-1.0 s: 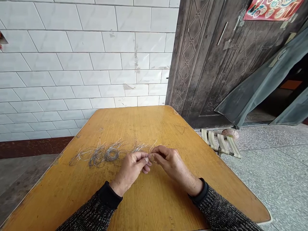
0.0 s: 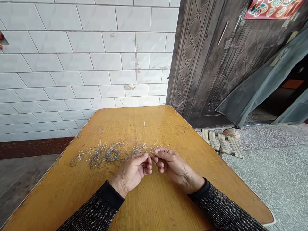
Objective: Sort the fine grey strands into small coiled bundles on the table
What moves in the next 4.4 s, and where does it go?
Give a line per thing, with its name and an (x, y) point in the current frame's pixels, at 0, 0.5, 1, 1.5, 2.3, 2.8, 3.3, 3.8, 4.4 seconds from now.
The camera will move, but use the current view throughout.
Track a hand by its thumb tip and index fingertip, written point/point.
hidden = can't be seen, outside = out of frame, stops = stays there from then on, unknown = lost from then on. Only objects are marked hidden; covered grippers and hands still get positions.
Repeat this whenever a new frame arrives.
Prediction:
fine grey strand: (150, 157) (151, 155) (150, 153) (151, 151) (151, 155) (149, 152) (148, 148) (148, 146) (148, 145)
left hand: (149, 155)/(150, 163) (150, 156)/(150, 159) (149, 157)/(149, 154) (149, 156)/(149, 154) (153, 162)/(155, 160) (150, 159)/(151, 155) (148, 157)/(148, 153) (146, 155)/(147, 150) (145, 153)/(145, 148)
right hand: (154, 151)/(157, 158) (155, 150)/(156, 155) (156, 152)/(155, 152) (154, 151)/(154, 152) (160, 150)/(151, 144) stops

